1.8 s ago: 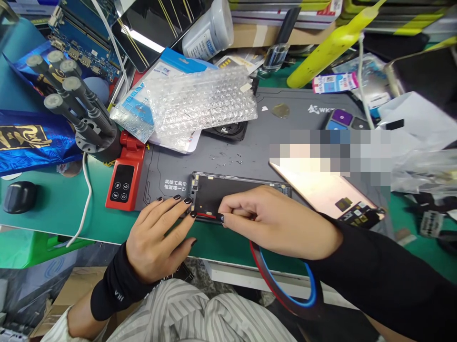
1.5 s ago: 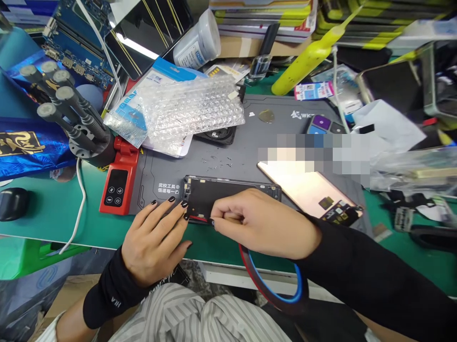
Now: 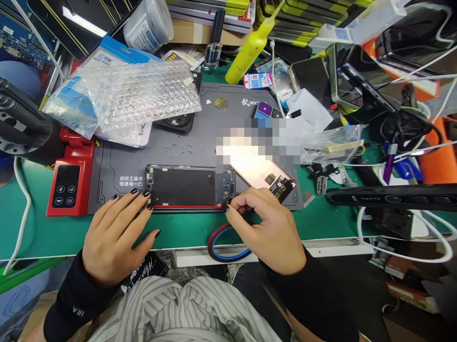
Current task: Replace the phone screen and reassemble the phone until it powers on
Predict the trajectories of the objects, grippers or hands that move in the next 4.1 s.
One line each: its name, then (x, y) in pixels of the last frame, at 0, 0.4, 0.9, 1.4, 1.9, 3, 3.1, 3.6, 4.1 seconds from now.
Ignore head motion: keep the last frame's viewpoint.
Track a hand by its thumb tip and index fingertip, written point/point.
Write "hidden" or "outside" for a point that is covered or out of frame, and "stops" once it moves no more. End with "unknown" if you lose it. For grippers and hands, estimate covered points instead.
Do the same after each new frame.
left hand: (151, 224)/(153, 211) (151, 225)/(152, 211) (165, 231)/(169, 213) (191, 227)/(203, 208) (201, 226)/(208, 208) (202, 227)/(211, 209) (202, 227)/(212, 209) (207, 246)/(218, 207) (204, 244)/(214, 206)
right hand: (233, 205)/(237, 218) (233, 205)/(236, 218) (228, 206)/(234, 217) (231, 206)/(235, 215) (237, 205)/(237, 215) (235, 205)/(237, 215) (235, 205)/(237, 214) (232, 210)/(235, 214) (296, 242)/(294, 238)

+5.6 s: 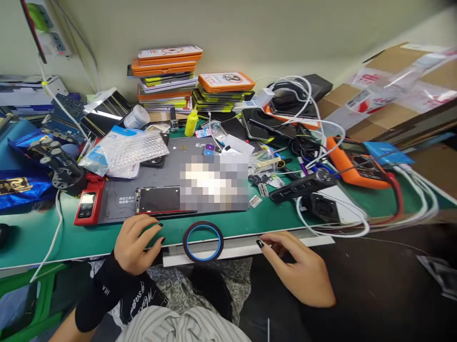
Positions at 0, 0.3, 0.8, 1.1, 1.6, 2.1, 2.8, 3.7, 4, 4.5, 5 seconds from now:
small metal razor blade: (255, 201) (255, 201) (253, 203) (251, 202) (251, 197) (258, 210) (268, 226) (198, 209) (199, 211) (199, 213) (239, 214)
left hand: (157, 234)/(162, 229) (164, 228)/(168, 222) (172, 230)/(173, 219) (184, 224)/(185, 210) (182, 222)/(184, 209) (182, 222)/(185, 210) (183, 224)/(187, 213) (182, 222)/(186, 214) (181, 213)/(186, 215) (183, 214)/(185, 215) (179, 213)/(185, 214)
right hand: (268, 237)/(262, 236) (267, 207)/(255, 201) (256, 205)/(258, 207) (257, 203)/(255, 203) (254, 199)/(254, 197) (266, 215)/(264, 210) (276, 236)/(275, 237) (197, 211)/(197, 227) (196, 212)/(197, 228) (196, 215)/(199, 228) (228, 215)/(237, 232)

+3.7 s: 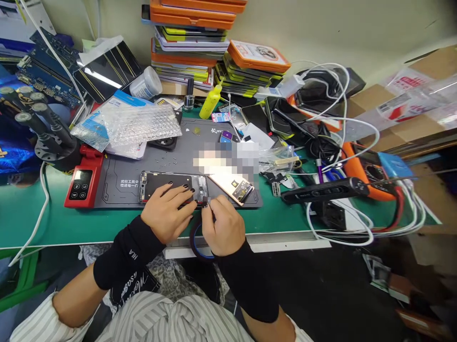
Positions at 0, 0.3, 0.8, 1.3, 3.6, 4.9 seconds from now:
small metal razor blade: (208, 201) (207, 202) (206, 205) (252, 210) (283, 215) (283, 215)
left hand: (191, 214)/(195, 206) (191, 205)/(195, 206) (194, 206)/(194, 207) (190, 204)/(194, 206) (144, 253)/(149, 264) unknown
right hand: (209, 204)/(208, 221) (207, 205)/(206, 222) (206, 208)/(207, 222) (244, 212)/(252, 231) unknown

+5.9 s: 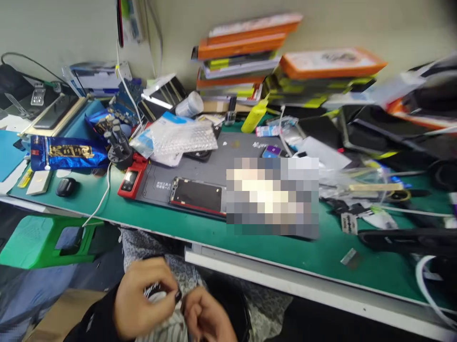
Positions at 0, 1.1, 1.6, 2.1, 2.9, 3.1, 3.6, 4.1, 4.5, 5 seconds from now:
black phone frame without screen: (203, 198) (200, 197) (198, 205) (196, 203) (199, 203) (200, 205) (194, 206) (184, 210) stops
red tape roll with blue core: hidden (263, 314) (290, 276) (225, 223) (226, 224) (225, 226) (236, 232) (229, 231) (232, 231) (235, 234)
left hand: (172, 288)/(174, 302) (176, 205)/(178, 178) (175, 214)/(174, 179) (178, 212)/(176, 182) (179, 211)/(179, 187) (180, 213)/(179, 188) (176, 217)/(173, 191) (161, 217)/(161, 195) stops
right hand: (196, 334)/(185, 317) (262, 276)/(251, 283) (258, 227)/(257, 229) (189, 187)/(194, 191) (190, 187)/(196, 190) (193, 187)/(197, 190) (193, 201)/(203, 202) (215, 208)/(217, 213) (224, 198)/(223, 207) (219, 198)/(222, 208)

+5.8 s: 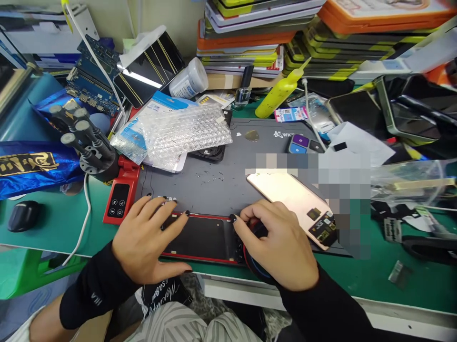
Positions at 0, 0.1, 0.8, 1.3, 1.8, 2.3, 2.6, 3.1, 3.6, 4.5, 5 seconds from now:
black phone frame without screen: (201, 238) (203, 240) (201, 238) (214, 240) (203, 234) (198, 228) (199, 240) (197, 241) (191, 238) (190, 236) (197, 236)
red tape roll with blue core: (261, 258) (260, 258) (256, 256) (244, 230) (267, 250) stops
small metal razor blade: (399, 274) (399, 274) (399, 274) (399, 274) (399, 274) (390, 254) (405, 265) (269, 241) (241, 218) (285, 216) (369, 252)
left hand: (192, 267)/(186, 217) (213, 272)/(203, 218) (178, 257)/(168, 213) (230, 266)/(223, 222) (226, 256)/(228, 219) (224, 246)/(226, 213) (221, 259)/(224, 219) (225, 260)/(225, 224) (227, 259)/(225, 223) (226, 257)/(225, 219) (222, 255)/(224, 221)
right hand: (240, 215)/(245, 229) (240, 216)/(246, 229) (242, 215)/(246, 228) (237, 213)/(244, 223) (430, 282)/(424, 278) (402, 266)/(395, 262) (419, 277)/(398, 263) (276, 254)/(283, 278) (244, 224)/(247, 245) (284, 228)/(292, 250) (404, 264)/(397, 254)

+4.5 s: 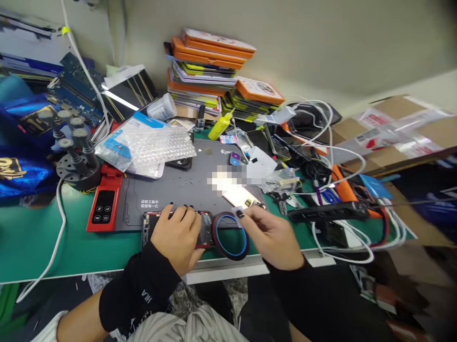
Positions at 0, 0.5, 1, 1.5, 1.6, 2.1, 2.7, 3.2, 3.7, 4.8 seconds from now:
black phone frame without screen: (179, 230) (184, 229) (184, 232) (185, 230) (187, 233) (191, 235) (191, 235) (191, 235) (179, 235) (187, 217)
red tape roll with blue core: (230, 236) (230, 236) (208, 223) (235, 231) (237, 232) (230, 226) (221, 240) (215, 187) (291, 119) (291, 119)
small metal razor blade: (238, 210) (285, 230) (305, 228) stops
left hand: (205, 247)/(201, 216) (201, 245)/(201, 217) (201, 247)/(200, 217) (201, 246)/(203, 213) (208, 249)/(208, 213) (272, 248)/(283, 246) (292, 282)/(308, 280) (191, 271)/(190, 248) (157, 256)/(161, 228) (175, 227)/(176, 201)
right hand: (239, 215)/(245, 230) (295, 228)/(292, 224) (216, 213)/(216, 221) (258, 218)/(257, 219) (271, 220)/(273, 219) (304, 241)/(317, 239) (337, 250)/(329, 239) (294, 196)/(280, 204) (245, 233)/(242, 226) (296, 226)/(292, 219)

